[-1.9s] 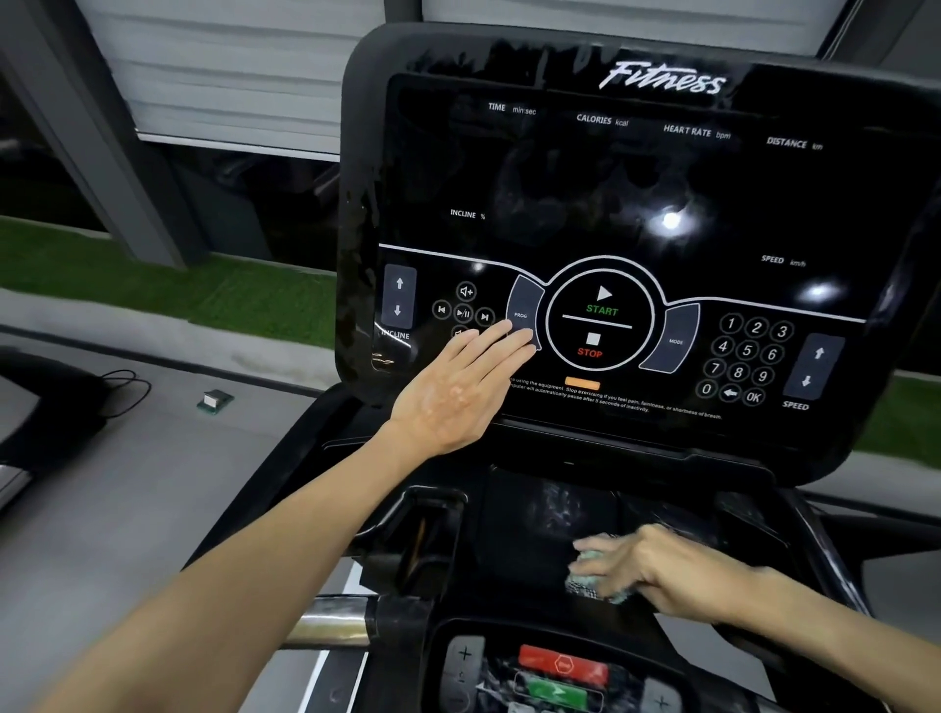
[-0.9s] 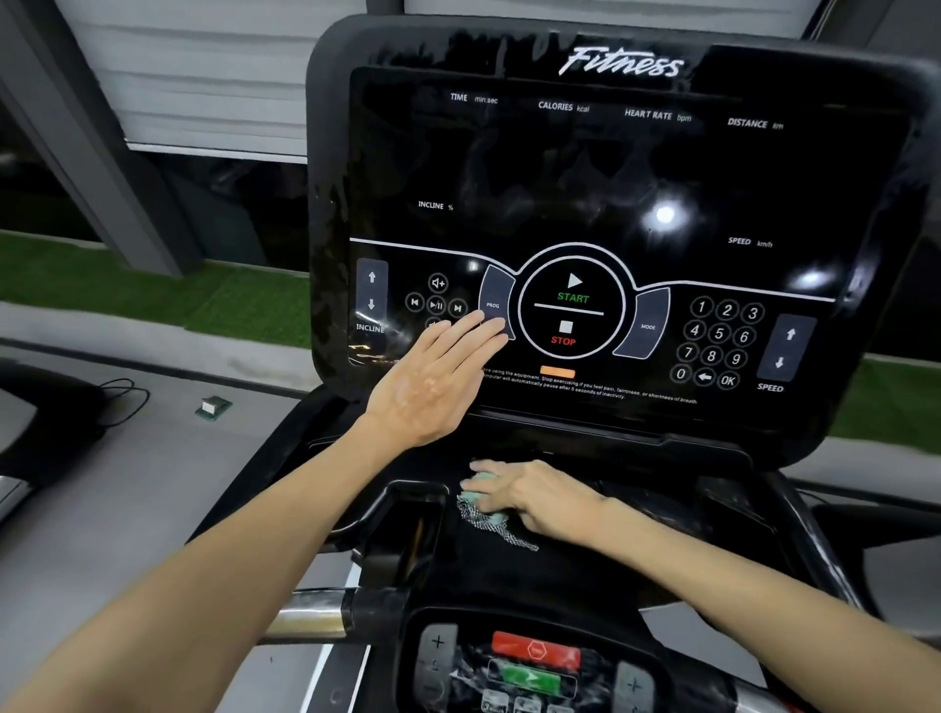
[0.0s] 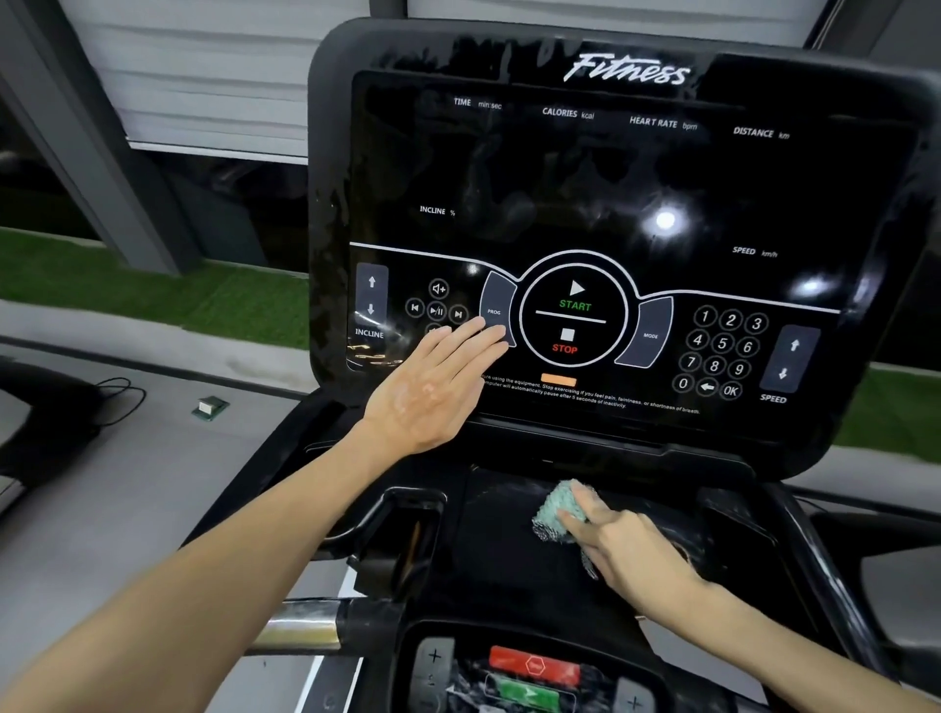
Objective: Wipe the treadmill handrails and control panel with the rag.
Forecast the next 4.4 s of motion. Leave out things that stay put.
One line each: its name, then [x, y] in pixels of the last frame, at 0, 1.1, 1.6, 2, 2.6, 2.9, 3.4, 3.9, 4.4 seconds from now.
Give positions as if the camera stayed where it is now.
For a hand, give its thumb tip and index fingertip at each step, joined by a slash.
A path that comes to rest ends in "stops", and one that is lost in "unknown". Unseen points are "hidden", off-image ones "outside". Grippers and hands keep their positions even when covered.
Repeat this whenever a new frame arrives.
mint green cleaning rag: [560, 513] [471, 549] [565, 545] [473, 543] [543, 522] [485, 531] [612, 526] [611, 520] [572, 528]
left hand: [473, 375]/[494, 335] [472, 376]/[493, 337] [473, 375]/[496, 334] [472, 376]/[493, 337] [477, 377]/[498, 337] [480, 377]/[499, 337] [653, 406]/[688, 354] [689, 402]/[713, 358] [640, 395]/[671, 348]
right hand: [596, 583]/[567, 540] [486, 554]/[461, 539] [607, 551]/[553, 542] [493, 541]/[460, 535] [566, 525]/[534, 511] [503, 530]/[469, 522] [646, 563]/[603, 523] [639, 520]/[596, 500] [597, 554]/[594, 524]

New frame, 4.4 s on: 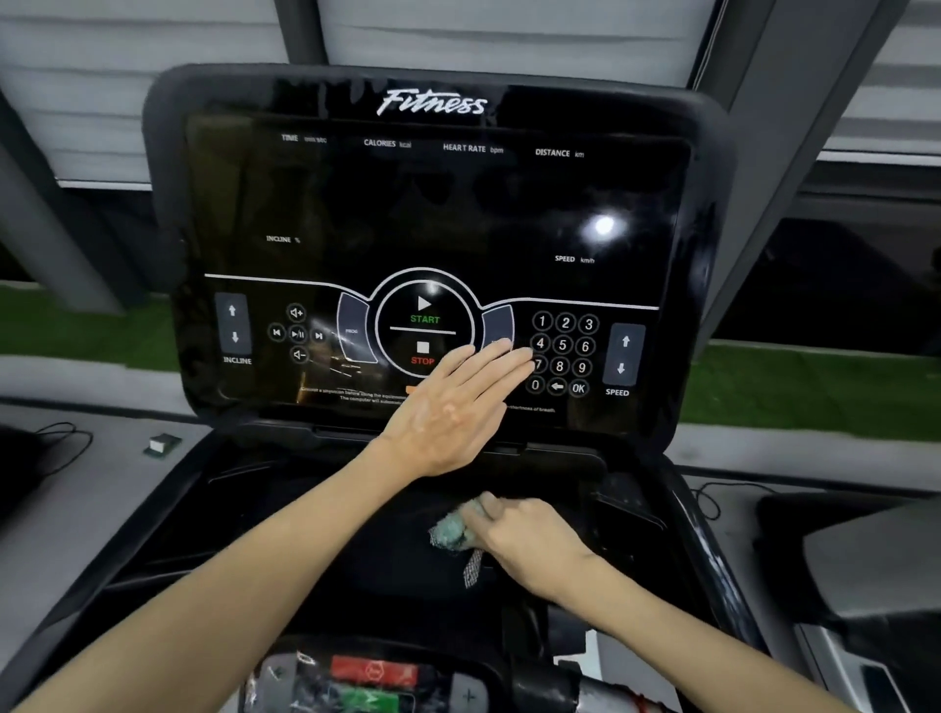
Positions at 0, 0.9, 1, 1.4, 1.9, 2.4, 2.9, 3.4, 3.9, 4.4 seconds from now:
mint green cleaning rag: [456, 534] [433, 554] [430, 555] [418, 548] [397, 553] [427, 542] [447, 539] [394, 538] [514, 527] [477, 525]
left hand: [496, 400]/[520, 353] [472, 406]/[490, 362] [471, 407]/[489, 361] [474, 406]/[491, 362] [472, 408]/[490, 363] [442, 404]/[467, 357] stops
right hand: [482, 556]/[474, 527] [442, 579]/[443, 537] [441, 577]/[430, 528] [424, 530]/[410, 488] [401, 575]/[378, 553] [430, 538]/[410, 498] [441, 545]/[424, 522] [399, 537]/[381, 500] [567, 539]/[498, 516] [485, 518]/[460, 494]

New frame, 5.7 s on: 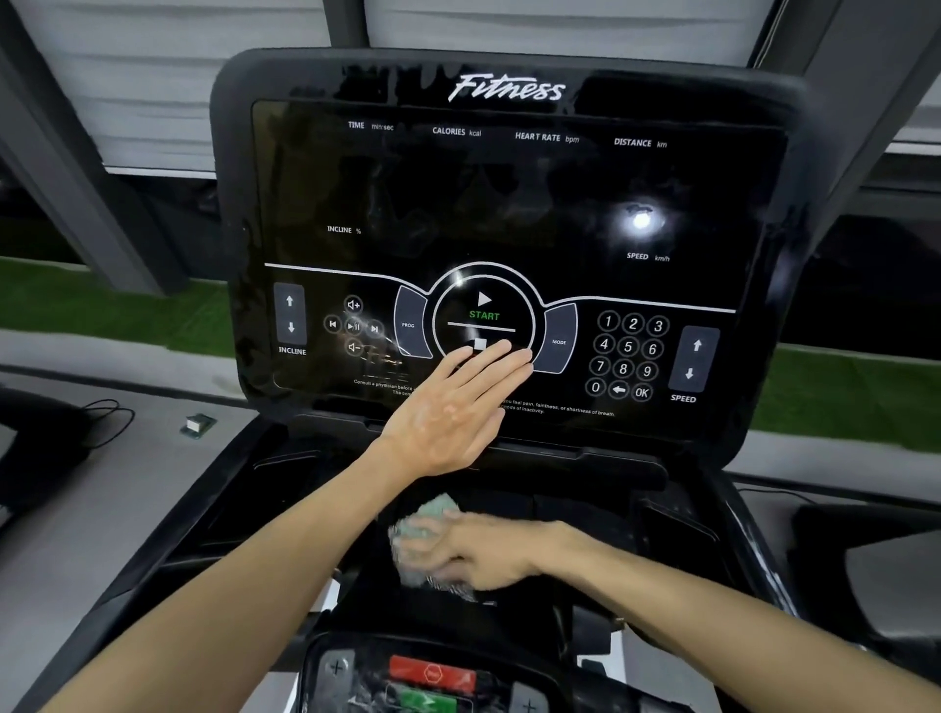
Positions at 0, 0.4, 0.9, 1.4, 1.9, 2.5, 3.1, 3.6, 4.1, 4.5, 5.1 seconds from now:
mint green cleaning rag: [428, 544] [501, 560] [536, 514] [614, 550] [546, 527] [557, 528] [548, 564] [634, 568] [653, 568] [649, 577] [650, 577]
left hand: [497, 405]/[520, 356] [493, 405]/[519, 358] [492, 407]/[518, 357] [577, 415]/[599, 360] [568, 416]/[594, 362] stops
right hand: [434, 562]/[399, 549] [541, 554]/[491, 583] [578, 569]/[533, 534] [619, 556]/[585, 516] [555, 535]/[527, 510] [560, 526]/[533, 496] [576, 572]/[529, 569] [682, 576]/[619, 549] [657, 525]/[647, 506] [633, 565]/[632, 541] [643, 571]/[647, 540]

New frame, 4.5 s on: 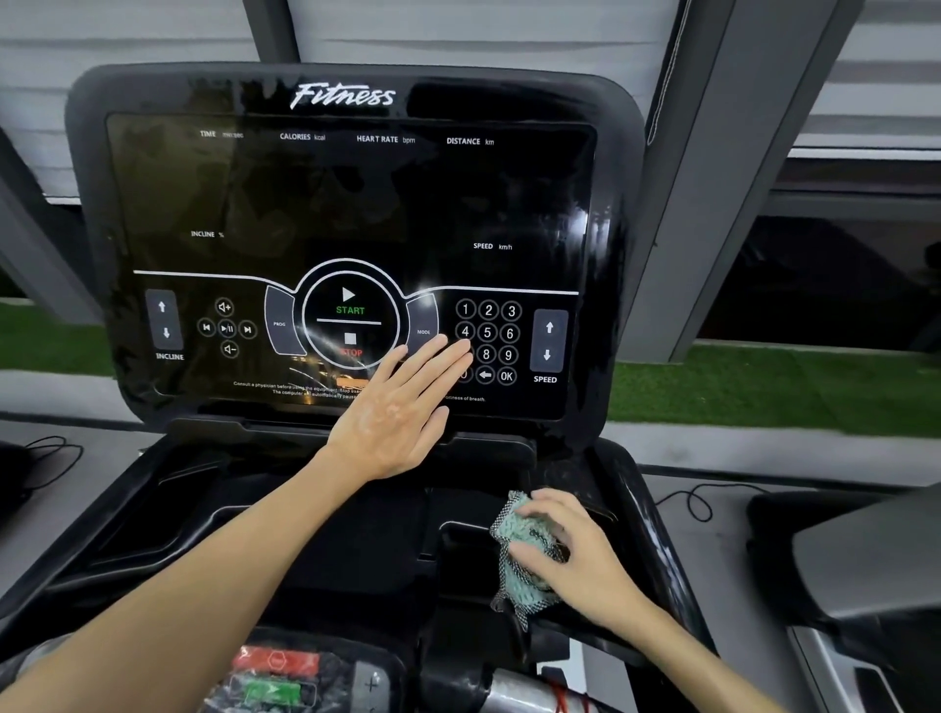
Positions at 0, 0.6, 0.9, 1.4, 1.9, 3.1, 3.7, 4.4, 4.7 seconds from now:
mint green cleaning rag: [526, 556] [537, 559] [528, 525] [521, 535] [443, 523] [547, 590] [524, 578] [517, 569] [628, 619]
left hand: [441, 406]/[461, 351] [440, 405]/[461, 351] [441, 406]/[461, 350] [441, 406]/[460, 351] [441, 406]/[461, 350] [440, 406]/[460, 351] [488, 421]/[511, 367] [518, 421]/[538, 371] [519, 421]/[539, 370]
right hand: [513, 545]/[512, 522] [528, 553]/[538, 524] [547, 542]/[534, 528] [526, 543]/[520, 492] [460, 531]/[434, 500] [573, 611]/[528, 592] [543, 604]/[503, 581] [528, 592]/[503, 551] [639, 644]/[607, 598]

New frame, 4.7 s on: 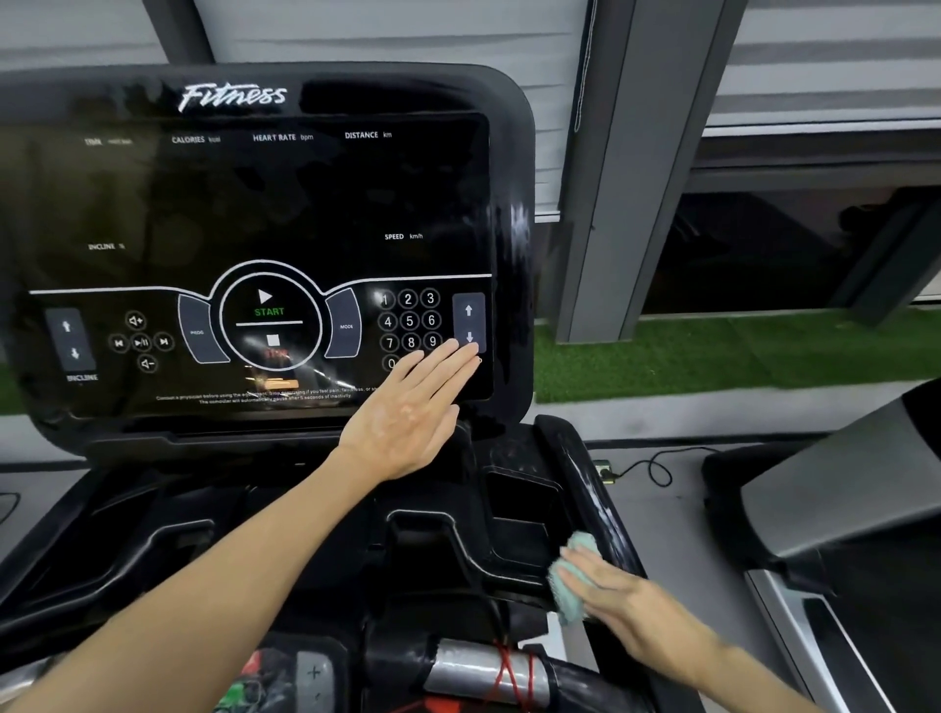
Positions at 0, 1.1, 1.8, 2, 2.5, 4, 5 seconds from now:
mint green cleaning rag: [572, 578] [481, 498] [488, 469] [490, 462] [508, 439] [454, 498] [611, 557]
left hand: [451, 404]/[466, 353] [449, 401]/[465, 353] [448, 403]/[466, 351] [450, 402]/[467, 352] [447, 402]/[466, 352] [446, 403]/[468, 353] [515, 388]/[524, 329]
right hand: [583, 600]/[552, 561] [498, 520]/[479, 463] [493, 443]/[494, 421] [503, 462]/[485, 438] [514, 439]/[503, 430] [475, 513]/[434, 480] [653, 587]/[607, 523]

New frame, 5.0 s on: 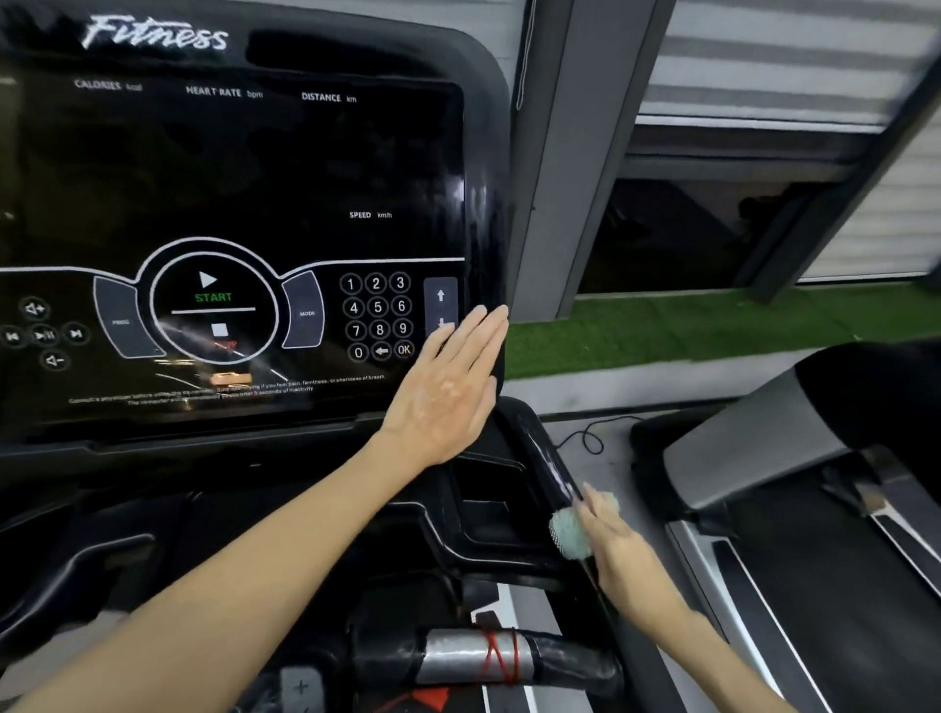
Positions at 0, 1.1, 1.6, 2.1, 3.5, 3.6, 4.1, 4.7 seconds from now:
mint green cleaning rag: [575, 529] [560, 504] [503, 419] [518, 435] [568, 523] [579, 535] [543, 490] [569, 525]
right hand: [613, 553]/[570, 499] [568, 516]/[551, 493] [507, 423]/[506, 403] [522, 445]/[512, 418] [569, 563]/[547, 538] [582, 600]/[559, 559] [547, 506]/[530, 488] [574, 543]/[565, 494]

